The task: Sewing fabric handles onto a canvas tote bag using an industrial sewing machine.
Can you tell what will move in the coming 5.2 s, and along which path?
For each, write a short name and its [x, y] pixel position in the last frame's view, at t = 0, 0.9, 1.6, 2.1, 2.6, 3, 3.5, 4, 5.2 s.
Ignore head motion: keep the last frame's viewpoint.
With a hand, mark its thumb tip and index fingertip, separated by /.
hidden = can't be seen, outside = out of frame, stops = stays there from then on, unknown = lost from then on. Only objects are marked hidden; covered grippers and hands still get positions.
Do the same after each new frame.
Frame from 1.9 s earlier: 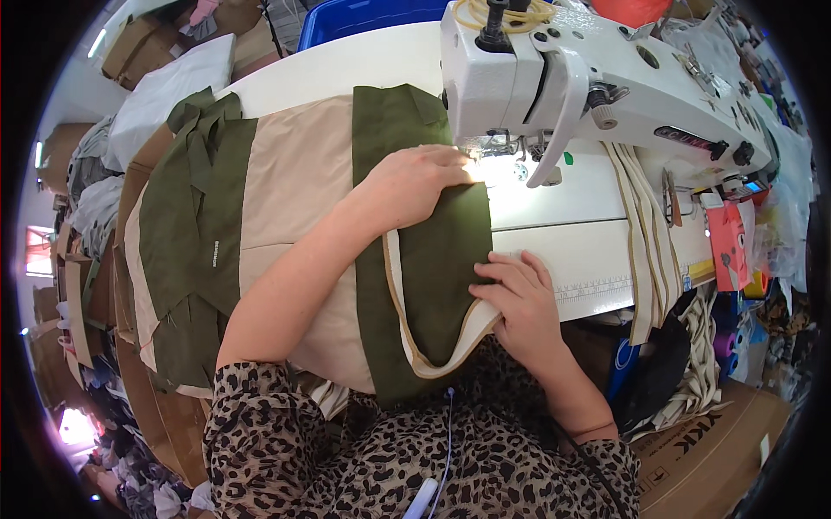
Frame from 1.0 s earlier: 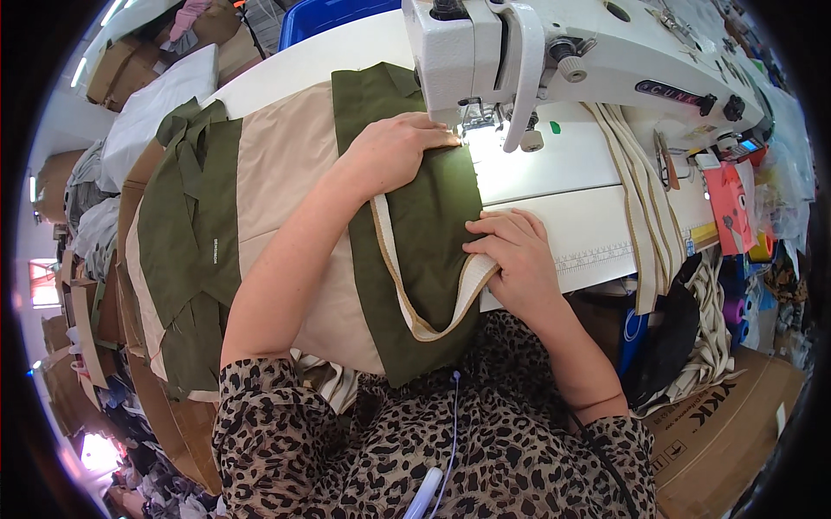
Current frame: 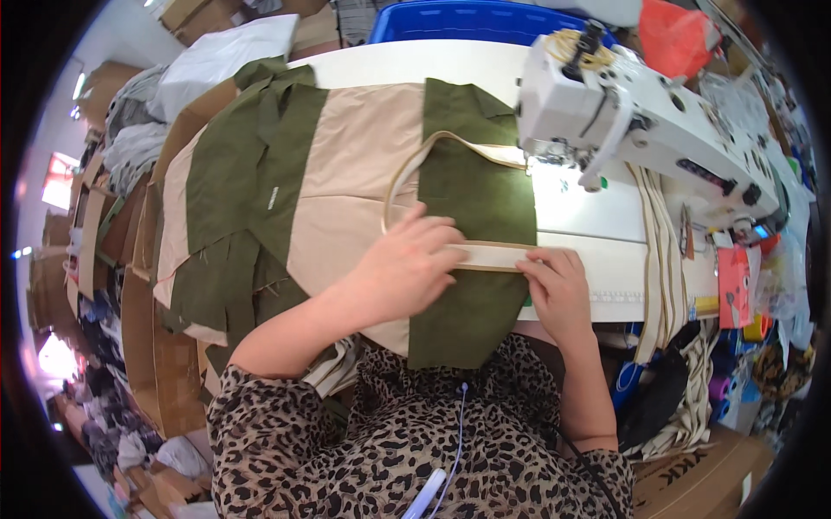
olive and beige fabric bag panel: [370, 208] [371, 207] [384, 209] [383, 203] [381, 179] [382, 177] [383, 176] [385, 149] [385, 146]
cream webbing strap with tan edges: [390, 201] [381, 194] [386, 183] [383, 177] [385, 147] [386, 146] [387, 146] [394, 121] [400, 110]
left hand: [443, 283]/[464, 255] [474, 285]/[500, 264] [497, 274]/[519, 266] [494, 268]/[512, 260] [496, 231]/[511, 223] [498, 230]/[513, 222] [498, 231]/[511, 224] [500, 202]/[510, 196] [501, 188]/[516, 187]
right hand: [529, 280]/[524, 265] [539, 327]/[526, 300] [525, 324]/[519, 301] [525, 321]/[523, 295] [530, 285]/[523, 263] [529, 282]/[524, 266] [528, 279]/[524, 269] [528, 247]/[524, 238] [531, 250]/[529, 240]

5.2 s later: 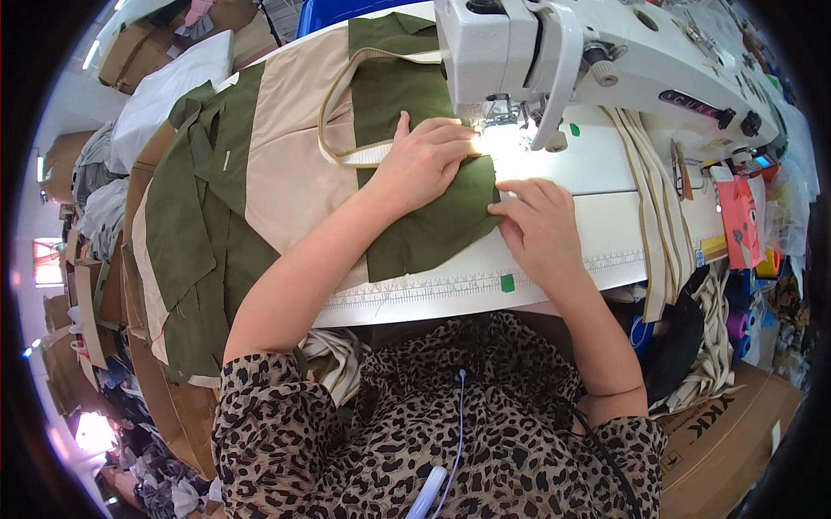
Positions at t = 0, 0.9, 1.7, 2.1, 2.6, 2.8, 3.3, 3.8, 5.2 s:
olive and beige fabric bag panel: [318, 149] [315, 146] [298, 206] [293, 216] [285, 239] [293, 236] [330, 233] [209, 470] [240, 454]
cream webbing strap with tan edges: [325, 106] [324, 98] [299, 180] [297, 193] [305, 194] [340, 210] [488, 189] [271, 313] hidden
left hand: [455, 160]/[472, 154] [450, 145]/[463, 139] [429, 235]/[456, 225] [427, 261]/[461, 250] [237, 199]/[219, 185] [214, 182]/[196, 168] [265, 209]/[243, 180] [200, 489]/[188, 472] [197, 285]/[178, 264]
right hand: [501, 223]/[496, 212] [499, 212]/[494, 198] [535, 244]/[512, 229] [527, 228]/[512, 220] [369, 293]/[350, 237] [379, 287]/[369, 258] [497, 250]/[492, 235] [336, 369]/[322, 348] [367, 354]/[352, 336]

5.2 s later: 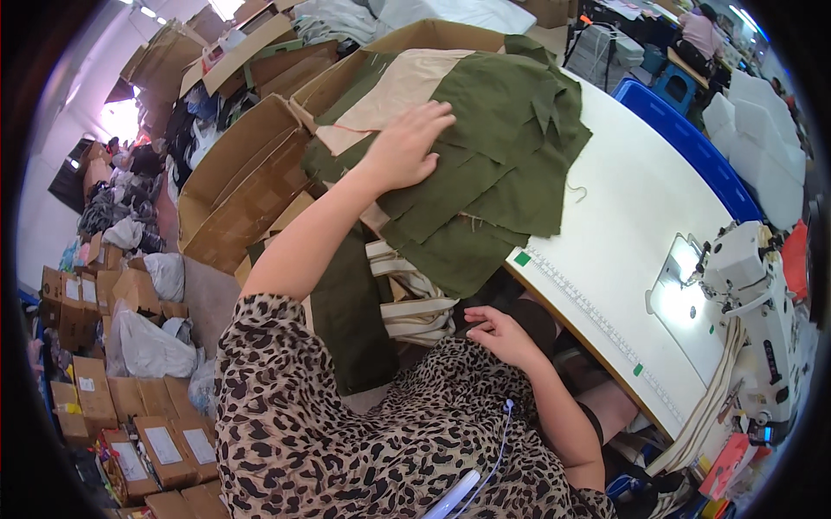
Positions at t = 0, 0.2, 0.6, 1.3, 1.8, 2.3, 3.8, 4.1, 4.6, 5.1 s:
olive and beige fabric bag panel: [409, 93] [425, 93] [506, 180] [535, 222] [549, 226] [541, 244] [574, 258] [574, 258] [578, 252] [578, 250]
cream webbing strap with tan edges: hidden hidden hidden hidden hidden [716, 380] [618, 297] [590, 300] [584, 304] [583, 309]
left hand: [427, 149]/[440, 121] [469, 128]/[484, 113] [549, 307]/[568, 302] [577, 291]/[607, 251] [579, 313]/[615, 271] [600, 328]/[629, 288] [606, 163]/[618, 168] [658, 272]/[649, 266] [651, 307]/[652, 298] [645, 316]/[656, 314]
right hand: [468, 335]/[466, 313] [496, 347]/[492, 320] [599, 354]/[627, 319] [614, 374]/[614, 361] [684, 405]/[693, 400] [703, 396]/[711, 399] [623, 420]/[631, 418] [615, 392]/[616, 395] [606, 393]/[609, 374] [600, 388]/[609, 372]

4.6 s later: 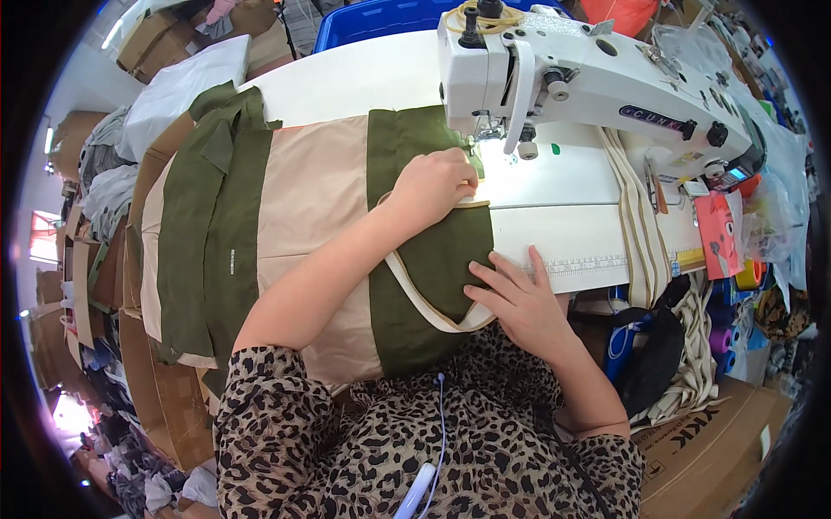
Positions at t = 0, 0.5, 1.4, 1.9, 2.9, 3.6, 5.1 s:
olive and beige fabric bag panel: [325, 247] [327, 243] [324, 224] [323, 226] [322, 221] [323, 223] [329, 209]
cream webbing strap with tan edges: [393, 262] [391, 270] [386, 247] [386, 248] [387, 241] [389, 238] [381, 187]
left hand: [469, 195]/[462, 186] [467, 211]/[474, 199] [458, 191]/[464, 181] [459, 190]/[465, 181] [461, 185]/[465, 177] [460, 178]/[465, 171] [460, 220]/[469, 193]
right hand: [495, 308]/[477, 293] [485, 309]/[475, 292] [479, 291]/[468, 266] unknown

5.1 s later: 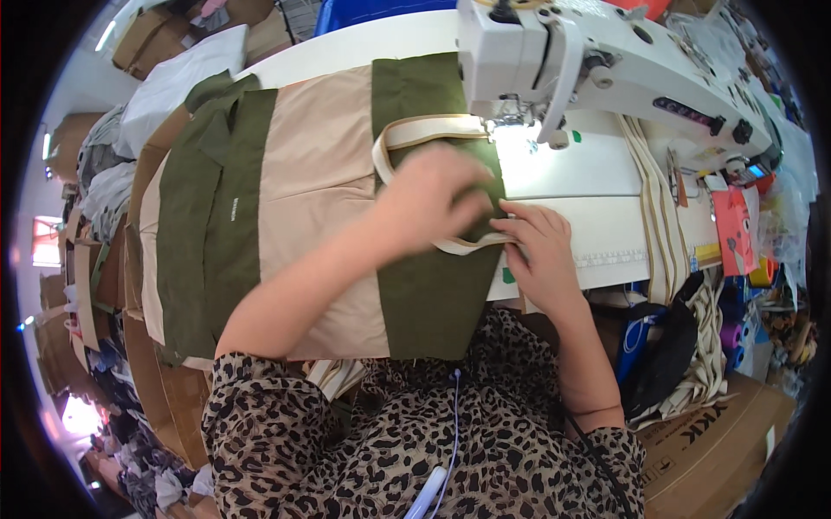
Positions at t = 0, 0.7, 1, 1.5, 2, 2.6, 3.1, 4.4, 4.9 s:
cream webbing strap with tan edges: [386, 175] [352, 178] [361, 171] [353, 174] [354, 169] stops
left hand: [472, 210]/[481, 180] [428, 268]/[444, 240] [466, 256]/[478, 244] [462, 258]/[481, 240] [470, 257]/[499, 236] [471, 254]/[494, 240] [476, 260]/[499, 240] [468, 260]/[494, 243] [469, 253]/[491, 242]
right hand: [510, 249]/[499, 225] [506, 246]/[491, 235] [495, 270]/[511, 213] [544, 291]/[542, 248] [519, 298]/[501, 273] [511, 299]/[499, 274] [517, 300]/[504, 276] [511, 302]/[500, 278] [511, 296]/[510, 284]

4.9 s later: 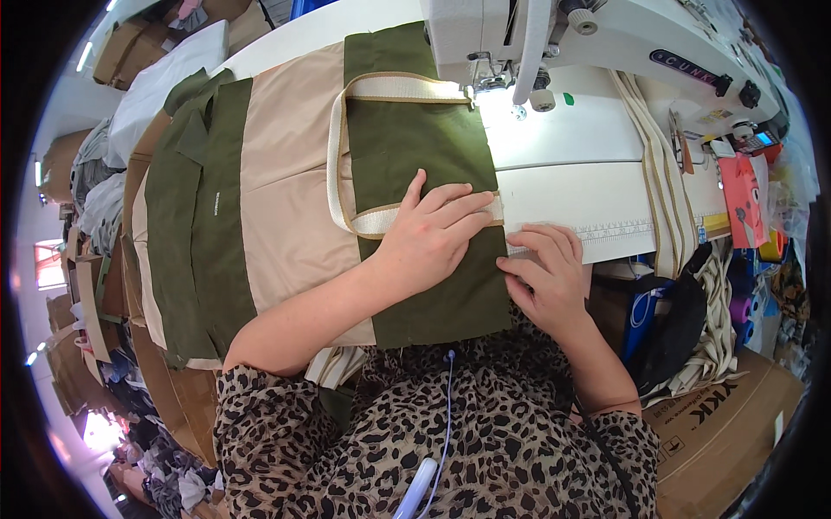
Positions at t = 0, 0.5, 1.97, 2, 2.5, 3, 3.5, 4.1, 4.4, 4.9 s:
olive and beige fabric bag panel: [309, 184] [313, 154] [308, 125] [310, 125] [307, 126] [306, 129] [306, 130] [306, 119] stops
cream webbing strap with tan edges: [334, 149] [328, 116] [325, 86] [326, 85] [326, 85] [328, 89] [326, 83] [328, 67] stops
left hand: [461, 231]/[484, 218] [452, 190]/[474, 176] [447, 150]/[460, 140] [447, 148]/[461, 139] [448, 144]/[463, 137] [448, 148]/[464, 140] [444, 140]/[464, 132] [445, 114]/[465, 109] stops
right hand: [509, 275]/[506, 263] [501, 235]/[490, 218] [491, 188]/[484, 181] [491, 187]/[484, 179] [496, 196]/[486, 183] [499, 198]/[490, 189] [496, 192]/[490, 182] [498, 170]/[489, 161] stops

